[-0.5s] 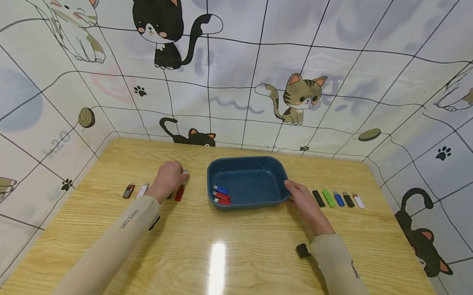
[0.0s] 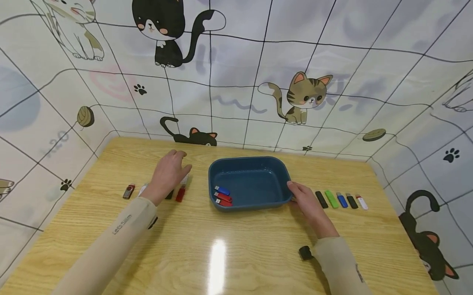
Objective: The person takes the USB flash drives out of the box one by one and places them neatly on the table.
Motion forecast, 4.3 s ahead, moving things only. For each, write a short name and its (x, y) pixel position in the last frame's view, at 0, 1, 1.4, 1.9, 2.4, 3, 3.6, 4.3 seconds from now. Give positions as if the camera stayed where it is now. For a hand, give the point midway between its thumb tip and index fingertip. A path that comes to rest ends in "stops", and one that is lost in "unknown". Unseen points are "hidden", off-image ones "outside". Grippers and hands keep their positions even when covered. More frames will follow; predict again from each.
red USB flash drive: (224, 202) (224, 202) (224, 202) (228, 195) (232, 187) hidden hidden hidden
red USB flash drive: (223, 197) (223, 197) (223, 197) (230, 189) (237, 182) stops
blue USB flash drive: (222, 190) hidden hidden hidden (240, 179) stops
left hand: (190, 162) (232, 189) (232, 194) (237, 184) (236, 174) (237, 189) stops

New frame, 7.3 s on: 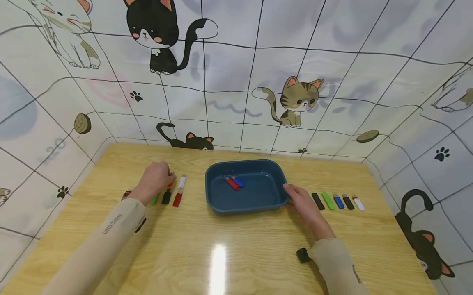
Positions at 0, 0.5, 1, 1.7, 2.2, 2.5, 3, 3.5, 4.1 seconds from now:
left hand: (173, 181) (174, 181) (174, 181) (185, 160) (212, 160) (224, 164) (234, 180) (237, 183) (235, 185)

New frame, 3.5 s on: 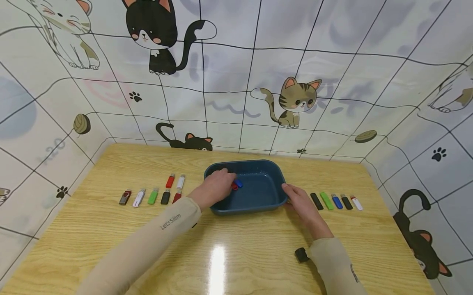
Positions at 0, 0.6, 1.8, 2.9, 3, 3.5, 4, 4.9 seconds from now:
red USB flash drive: (234, 187) hidden hidden (222, 172) (218, 170) (190, 164) (167, 167) (158, 175)
left hand: (236, 183) (234, 185) (232, 179) (225, 176) (222, 174) (194, 168) (171, 172) (161, 179)

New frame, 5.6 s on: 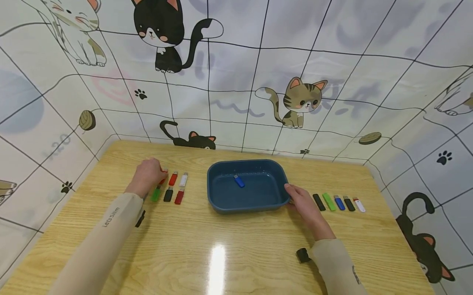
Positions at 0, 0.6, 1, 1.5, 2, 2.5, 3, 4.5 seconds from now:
left hand: (165, 178) (168, 170) (198, 157) (230, 168) (242, 180) (244, 178) (246, 177) (238, 179)

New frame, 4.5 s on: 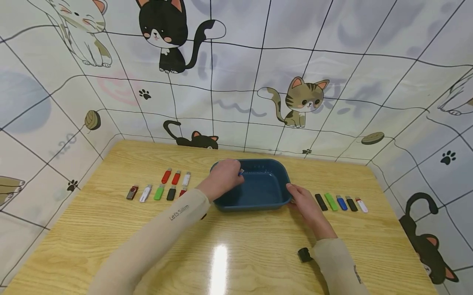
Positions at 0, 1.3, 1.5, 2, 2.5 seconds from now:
blue USB flash drive: (241, 171) (199, 160) (189, 159) (164, 160) (154, 169)
left hand: (240, 178) (203, 164) (193, 163) (167, 168) (154, 175)

